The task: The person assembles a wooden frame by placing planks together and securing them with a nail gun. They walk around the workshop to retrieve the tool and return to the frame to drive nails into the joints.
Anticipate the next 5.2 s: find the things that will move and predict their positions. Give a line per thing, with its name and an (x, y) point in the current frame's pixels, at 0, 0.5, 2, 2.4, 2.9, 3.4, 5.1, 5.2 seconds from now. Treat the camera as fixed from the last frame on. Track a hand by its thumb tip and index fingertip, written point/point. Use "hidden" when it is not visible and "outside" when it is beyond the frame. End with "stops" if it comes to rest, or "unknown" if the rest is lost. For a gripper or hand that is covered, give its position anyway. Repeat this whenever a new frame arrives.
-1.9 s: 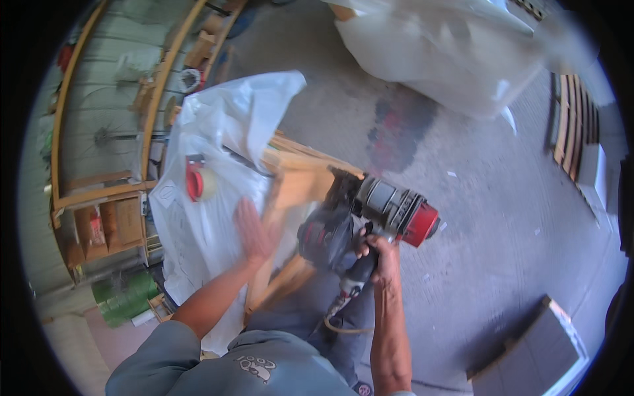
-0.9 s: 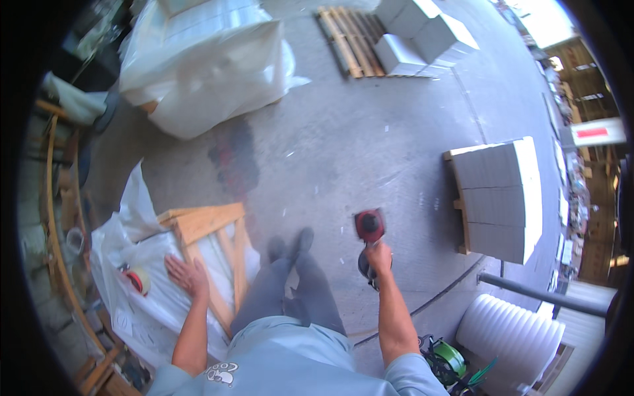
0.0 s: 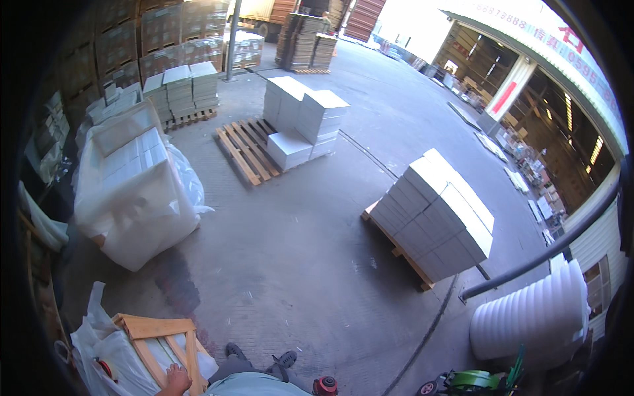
red and grey pneumatic nail gun: (326, 386) (331, 386) outside outside outside outside outside outside
left hand: (190, 378)/(181, 370) (222, 353)/(217, 350) (335, 320)/(329, 318) (380, 318)/(374, 317) outside outside outside outside
right hand: (311, 387)/(314, 387) outside outside outside outside outside outside outside

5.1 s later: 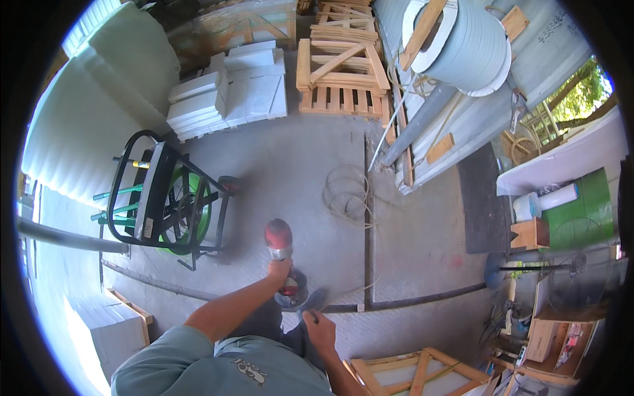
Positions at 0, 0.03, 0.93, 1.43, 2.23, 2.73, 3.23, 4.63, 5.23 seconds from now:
red and grey pneumatic nail gun: (282, 259) (283, 260) (283, 260) (282, 258) (364, 273) (397, 335) (385, 365) (286, 393) outside
thin yellowish air hose: (352, 290) (351, 290) (346, 287) (353, 290) (318, 364) (365, 296) (348, 297) (384, 284) (389, 329)
left hand: (291, 260)/(290, 265) (291, 260)/(291, 265) (294, 260)/(294, 265) (295, 262)/(294, 266) (356, 305)/(351, 286) (288, 289)/(289, 285) (239, 266)/(236, 272) (354, 233)/(348, 233) (370, 297)/(365, 293)
right hand: (306, 314)/(312, 311) (303, 311)/(310, 308) (300, 302)/(309, 303) (301, 299)/(305, 302) (355, 277)/(351, 276) (397, 338)/(397, 337) (383, 368)/(386, 365) (281, 391)/(282, 391) outside

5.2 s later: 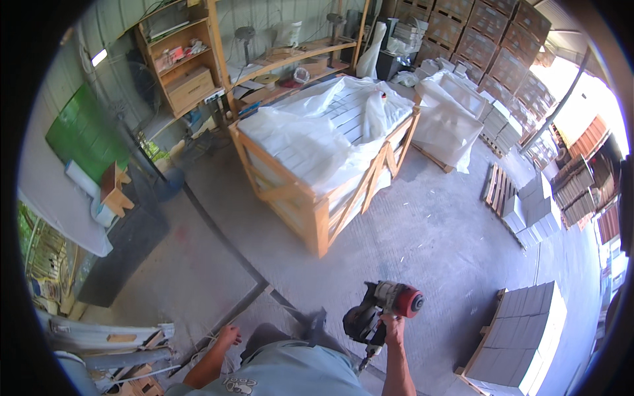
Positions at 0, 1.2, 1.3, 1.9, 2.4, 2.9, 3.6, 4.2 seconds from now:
red and grey pneumatic nail gun: (382, 309) (389, 335) (398, 325) (462, 224) (474, 176) (466, 167) (462, 172) (452, 163)
braced wooden frame panel: (374, 176) (374, 176) (374, 176) (378, 165) (379, 164) (370, 170) (387, 184) (384, 173)
left hand: (238, 328)/(240, 332) (359, 212)/(355, 216) (366, 202)/(363, 206) (383, 166)/(380, 160) (376, 158)/(371, 149) (373, 166)/(368, 159) (396, 174)/(388, 175) (388, 163)/(385, 164)
right hand: (383, 317)/(384, 310) (374, 341)/(374, 349) (381, 333)/(383, 340) (466, 225)/(465, 228) (484, 181)/(479, 180) (473, 168)/(468, 170) (467, 172)/(464, 173) (457, 163)/(455, 165)

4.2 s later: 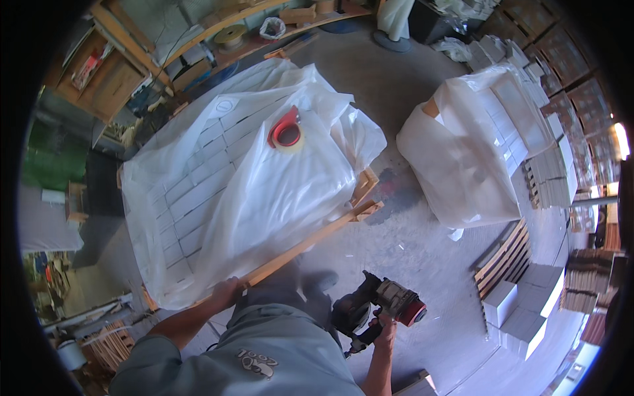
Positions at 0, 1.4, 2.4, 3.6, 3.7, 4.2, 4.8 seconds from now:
red and grey pneumatic nail gun: (377, 307) (368, 293) (388, 238) (386, 271) (386, 273) (394, 304) (379, 344)
braced wooden frame panel: (275, 262) (282, 237) (277, 223) (294, 226) (295, 227) (291, 250) (290, 257)
thin yellowish air hose: hidden hidden (326, 321) (323, 329) (323, 330) (337, 358) hidden
left hand: (242, 289)/(242, 286) (239, 269)/(233, 265) (217, 260)/(214, 263) (223, 264)/(219, 262) (223, 263)/(218, 262) (237, 284)/(234, 282) (254, 282)/(249, 272)
right hand: (383, 316)/(382, 310) (371, 302)/(373, 296) (385, 254)/(384, 245) (388, 284)/(385, 275) (389, 289)/(386, 279) (397, 311)/(396, 306) (381, 348)/(381, 346)

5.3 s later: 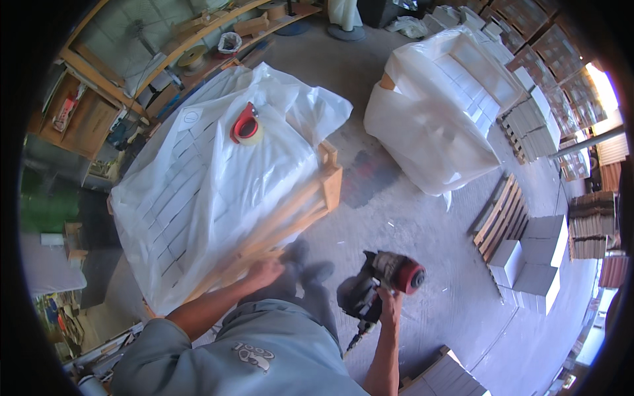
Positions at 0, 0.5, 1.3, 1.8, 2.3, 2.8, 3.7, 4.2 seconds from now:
red and grey pneumatic nail gun: (379, 282) (338, 242) (345, 279) (356, 306) (363, 315) (354, 322) outside outside
left hand: (281, 272)/(277, 267) (343, 256)/(340, 261) (354, 288)/(349, 289) (363, 312)/(359, 313) (368, 318)/(364, 316) (364, 323)/(360, 320) outside outside
right hand: (382, 289)/(382, 285) (329, 271)/(339, 267) (324, 338)/(335, 332) (343, 366)/(346, 362) (339, 367)/(337, 365) (317, 389)/(317, 388) outside outside

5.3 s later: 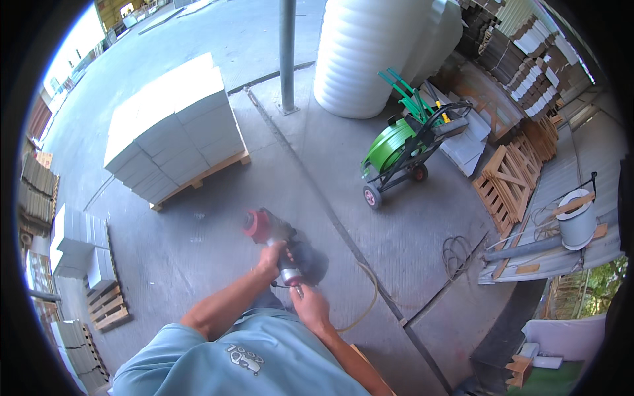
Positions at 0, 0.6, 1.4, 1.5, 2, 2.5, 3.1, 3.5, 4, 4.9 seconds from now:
red and grey pneumatic nail gun: (282, 246) (312, 227) (351, 227) (354, 229) (407, 231) (434, 226) (472, 213) (478, 219) (491, 210) (508, 175)
thin yellowish air hose: (371, 305) (375, 287) (396, 291) (399, 291) (435, 292) (454, 273) (487, 244) (493, 253) (506, 237) (527, 196)
left hand: (285, 243)/(285, 245) (321, 226)/(319, 230) (356, 228)/(355, 231) (361, 228)/(359, 231) (411, 231)/(409, 233) (438, 229)/(436, 232) (476, 217)/(473, 220) (482, 225)/(479, 226) (494, 215)/(492, 216) (511, 178)/(509, 179)
right hand: (292, 289)/(299, 288) (320, 265)/(325, 269) (349, 259)/(350, 268) (354, 259)/(354, 270) (409, 265)/(406, 272) (439, 248)/(434, 257) (474, 223)/(469, 230) (479, 231)/(473, 239) (494, 225)/(490, 231) (518, 182)/(517, 187)

